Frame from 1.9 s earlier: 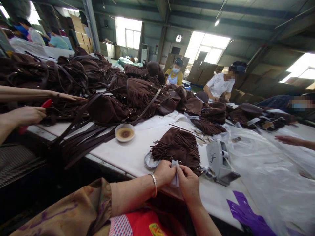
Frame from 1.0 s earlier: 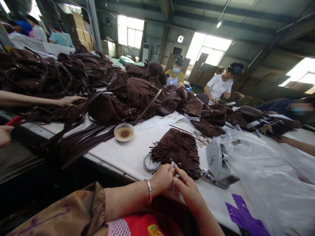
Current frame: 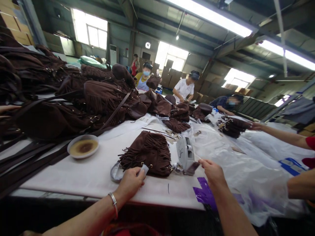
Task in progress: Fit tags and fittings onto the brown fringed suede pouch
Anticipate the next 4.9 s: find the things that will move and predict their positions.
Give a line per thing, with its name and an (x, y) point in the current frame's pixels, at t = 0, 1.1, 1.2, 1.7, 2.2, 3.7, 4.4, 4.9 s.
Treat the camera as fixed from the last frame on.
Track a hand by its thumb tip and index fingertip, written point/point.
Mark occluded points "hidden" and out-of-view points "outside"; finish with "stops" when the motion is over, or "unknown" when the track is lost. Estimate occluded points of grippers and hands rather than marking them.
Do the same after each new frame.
left hand: (146, 169)/(144, 179) (143, 175)/(142, 175) (142, 175)/(141, 172) (141, 173)/(141, 177) (141, 173)/(143, 175) (142, 175)/(142, 176) (140, 173)/(141, 173) (141, 173)/(142, 173)
right hand: (198, 161)/(198, 163) (142, 170)/(147, 173) (141, 170)/(147, 173) (145, 172)/(147, 171) (145, 172)/(148, 171) (136, 163)/(138, 159) (145, 176)/(150, 172) (144, 174)/(148, 176)

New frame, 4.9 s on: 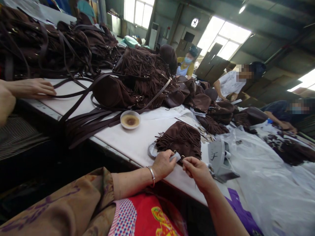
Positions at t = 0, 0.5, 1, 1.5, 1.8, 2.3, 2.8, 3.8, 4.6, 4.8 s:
small white paper wrap: (176, 157) (173, 158) (174, 159) (174, 158) (174, 157) (177, 158) (175, 162) (176, 166) (177, 161) (177, 160)
left hand: (175, 158)/(175, 158) (176, 160)/(172, 150) (176, 160)/(173, 156) (176, 160)/(175, 161) (175, 158)/(175, 162) (176, 160)/(177, 162) (180, 160)/(180, 159) (176, 149)/(179, 161) (178, 164)/(173, 169) (178, 164)/(173, 168)
right hand: (182, 160)/(183, 164) (172, 153)/(174, 155) (173, 155)/(173, 156) (177, 156)/(175, 150) (178, 156)/(174, 150) (179, 161)/(178, 154) (184, 160)/(185, 159) (182, 160)/(180, 164) (228, 166)/(225, 164) unknown

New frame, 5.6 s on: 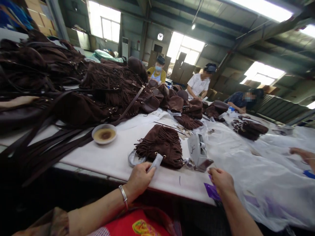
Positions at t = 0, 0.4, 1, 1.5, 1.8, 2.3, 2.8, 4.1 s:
brown fringed suede pouch: (161, 145) (161, 145) (161, 145) (161, 145) (161, 145) (161, 145) (161, 145) (155, 129)
long strap in translucent sleeve: (133, 159) (133, 159) (133, 159) (133, 159) (133, 159) (133, 159) (138, 159) (152, 191)
left hand: (154, 168)/(154, 172) (153, 171)/(152, 173) (152, 171)/(152, 164) (152, 169)/(151, 173) (151, 170)/(153, 175) (158, 164)/(157, 174) (144, 170)/(145, 169) (136, 169)/(136, 173)
right hand: (207, 169)/(208, 173) (155, 167)/(157, 174) (154, 167)/(155, 174) (152, 169)/(152, 169) (154, 170)/(158, 173) (157, 169)/(160, 178) (169, 169)/(169, 175) unknown

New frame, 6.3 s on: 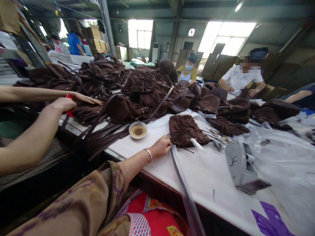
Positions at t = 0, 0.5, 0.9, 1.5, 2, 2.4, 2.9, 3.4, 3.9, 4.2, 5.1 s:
long strap in translucent sleeve: (185, 187) (183, 191) (185, 193) (186, 189) (193, 184) (184, 169) (195, 181) (194, 179) (207, 192) (198, 187) (199, 183)
left hand: (170, 147)/(171, 148) (171, 144)/(171, 146) (174, 143)/(177, 142) (168, 165)/(163, 166) (187, 182)/(187, 182) (163, 160)/(165, 159) (183, 179)/(182, 181) (194, 185)/(190, 181) (198, 194)/(196, 193) (179, 180)/(174, 178) (194, 187)/(195, 185)

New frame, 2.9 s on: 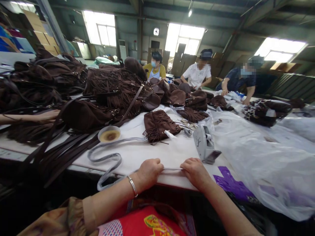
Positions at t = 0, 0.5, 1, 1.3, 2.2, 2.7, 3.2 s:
long strap in translucent sleeve: (170, 170) (169, 168) (180, 176) (173, 174) (174, 170) (171, 170) (171, 167)
left hand: (159, 171)/(159, 173) (169, 174)/(166, 171) (173, 180)/(172, 180) (156, 173)/(152, 173) (170, 175)/(170, 173) (168, 172)/(169, 170) (171, 171)/(169, 169)
right hand: (182, 169)/(180, 171) (171, 168)/(171, 170) (188, 163)/(192, 174) (194, 166)/(195, 172) (179, 166)/(174, 167) (175, 170)/(170, 173) (175, 165)/(170, 156)

